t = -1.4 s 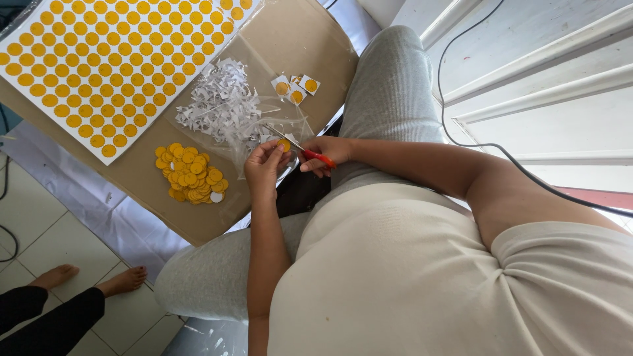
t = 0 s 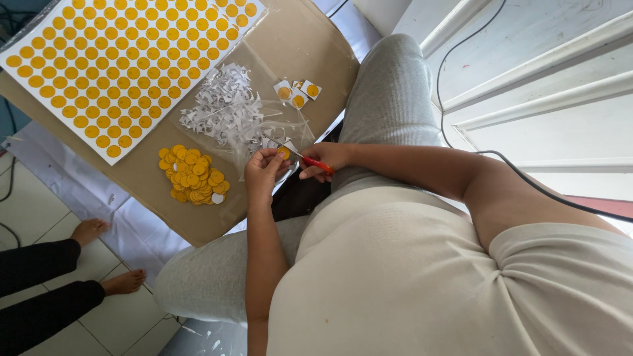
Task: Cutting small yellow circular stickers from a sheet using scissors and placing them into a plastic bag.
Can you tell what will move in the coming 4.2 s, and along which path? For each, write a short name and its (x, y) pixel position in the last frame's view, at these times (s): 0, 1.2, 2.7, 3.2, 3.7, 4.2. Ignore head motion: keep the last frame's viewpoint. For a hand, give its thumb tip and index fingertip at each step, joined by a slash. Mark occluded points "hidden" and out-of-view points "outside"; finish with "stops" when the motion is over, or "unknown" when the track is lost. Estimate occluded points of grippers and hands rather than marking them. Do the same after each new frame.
red-handled scissors: (302, 157) (298, 143) (297, 132) stops
round yellow sticker: (284, 153) (280, 136) (274, 129) (278, 129) (276, 128) (270, 132)
left hand: (281, 154)/(278, 152) (279, 140)/(275, 134) (276, 126)/(282, 128) (282, 129)/(275, 127) (279, 130)/(272, 126) (272, 134)/(267, 127)
right hand: (302, 179)/(309, 175) (299, 161)/(307, 157) (295, 151)/(298, 144) (300, 153)/(302, 145) (299, 146)/(298, 142) (299, 146)/(298, 142)

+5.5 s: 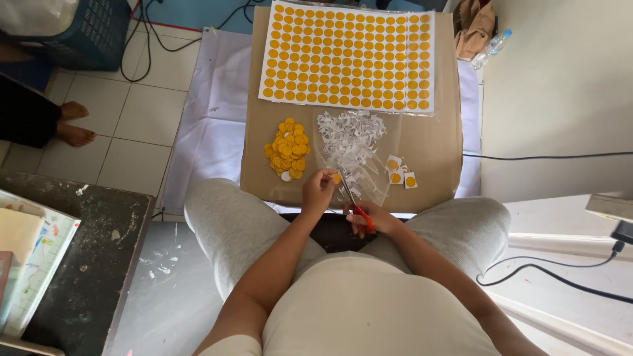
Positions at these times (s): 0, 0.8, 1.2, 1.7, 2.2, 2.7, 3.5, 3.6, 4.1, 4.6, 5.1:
red-handled scissors: (354, 206) (358, 205) (362, 200) (359, 204) (359, 213) (363, 206) (367, 202) (367, 202) (372, 200) (370, 193) (374, 195)
round yellow sticker: (336, 178) (327, 171) (335, 178) (338, 177) (334, 168) (344, 180) (355, 185) (356, 184) (359, 182) (360, 175) (351, 174)
left hand: (333, 181)/(334, 174) (322, 171)/(325, 166) (340, 182)/(338, 178) (342, 182)/(341, 176) (334, 171)/(332, 167) (343, 180)/(340, 175) (352, 184)/(351, 179) (352, 184)/(351, 178) (355, 183)/(353, 177) (358, 178)/(353, 170) (350, 177)/(350, 167)
right hand: (347, 216)/(345, 211) (355, 215)/(347, 207) (357, 209)/(348, 203) (353, 214)/(347, 205) (353, 228)/(349, 219) (356, 217)/(351, 212) (361, 213)/(354, 207) (363, 212)/(355, 207) (365, 210)/(360, 206) (362, 201)/(362, 201) (365, 204)/(365, 200)

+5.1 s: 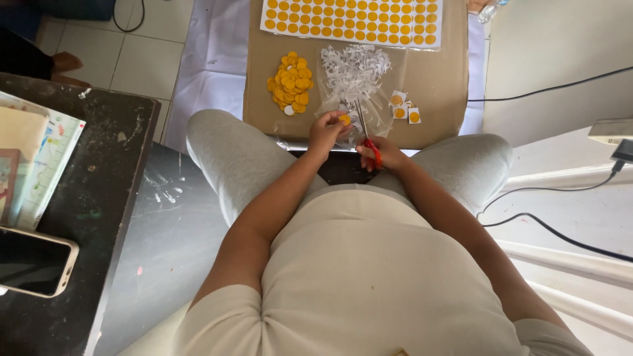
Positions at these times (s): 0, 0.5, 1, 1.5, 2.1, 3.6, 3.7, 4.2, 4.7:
round yellow sticker: (345, 120) (352, 121) (353, 121) (354, 121) (354, 122) (357, 123) (357, 123) (358, 123) (350, 120)
left hand: (344, 123)/(345, 113) (351, 125)/(349, 114) (352, 125)/(351, 115) (353, 124)/(352, 115) (352, 124)/(352, 114) (358, 127)/(351, 121) (358, 127)/(351, 121) (361, 127)/(353, 121) (349, 119)/(348, 113)

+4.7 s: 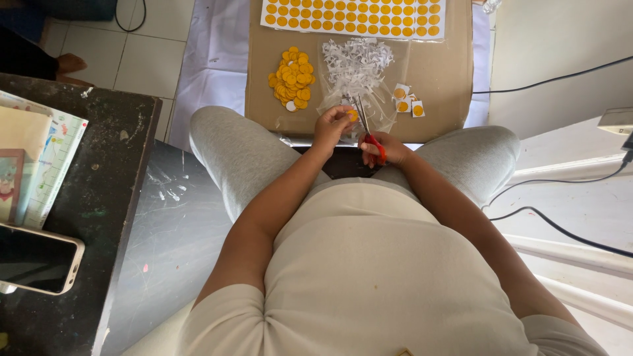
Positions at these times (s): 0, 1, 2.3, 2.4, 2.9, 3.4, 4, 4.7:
round yellow sticker: (352, 116) (357, 116) (358, 116) (355, 113) (320, 98) (308, 93) (307, 95) hidden
left hand: (351, 115)/(350, 108) (357, 117)/(353, 113) (359, 118)/(353, 115) (356, 115)/(349, 110) (320, 102)/(313, 94) (310, 99)/(310, 93) (310, 98)/(300, 90) (297, 97)/(296, 89)

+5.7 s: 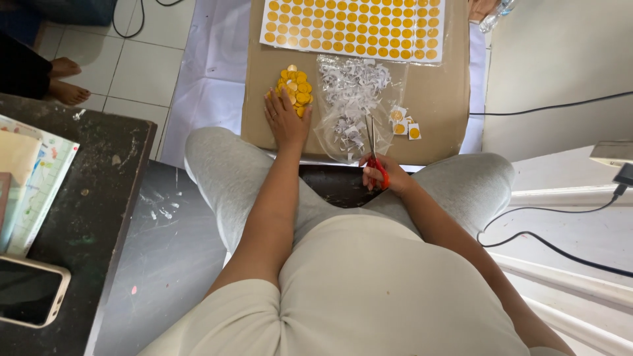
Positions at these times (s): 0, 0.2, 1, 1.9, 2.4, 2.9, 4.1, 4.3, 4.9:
red-handled scissors: (374, 157) (374, 158) (378, 155) (406, 136) (430, 134) (435, 134) (380, 159) (361, 174) (361, 170)
yellow sticker on white square backing: (414, 132) (414, 132) (414, 132) (414, 132) (414, 132) (424, 136) (345, 139) (338, 137) (333, 126)
left hand: (310, 108)/(282, 88) (307, 101)/(282, 82) (315, 98)/(311, 83) (319, 101)/(311, 83) (391, 171)/(392, 169) (381, 159)/(383, 142) (337, 140)/(346, 146) (332, 139)/(342, 144) (336, 138)/(325, 122)
right hand: (363, 167)/(360, 163) (364, 168)/(361, 165) (367, 166)/(364, 159) (386, 146)/(396, 134) (413, 149)/(432, 135) (422, 152)/(436, 137) (366, 167)/(376, 150) (353, 190)/(353, 172) (351, 187)/(353, 169)

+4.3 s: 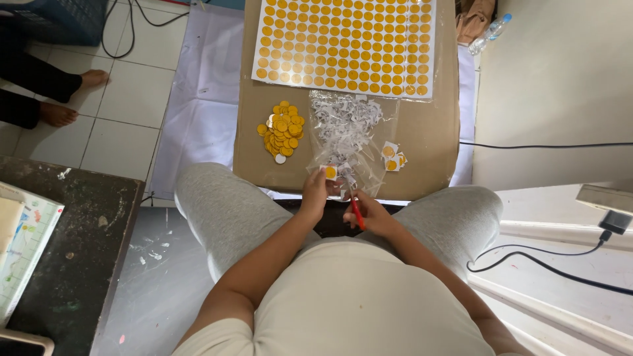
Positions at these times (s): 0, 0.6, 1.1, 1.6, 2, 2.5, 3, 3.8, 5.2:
yellow sticker on white square backing: (329, 172) (324, 164) (330, 163) (327, 161) (331, 165) (334, 164) (341, 167) (333, 166) (349, 171)
left hand: (323, 166)/(333, 169) (327, 167)/(315, 149) (329, 164)/(331, 153) (327, 167)/(324, 149) (329, 165)/(328, 154) (332, 166)/(325, 154) (335, 165)/(336, 156) (335, 164)/(328, 159) (345, 170)/(343, 160)
right hand: (345, 218)/(345, 198) (343, 214)/(345, 195) (344, 213)/(344, 193) (344, 213)/(345, 193) (344, 212)/(346, 192) (345, 210)/(347, 194) (347, 211)/(346, 196) (350, 207)/(348, 194) (359, 207)/(347, 195)

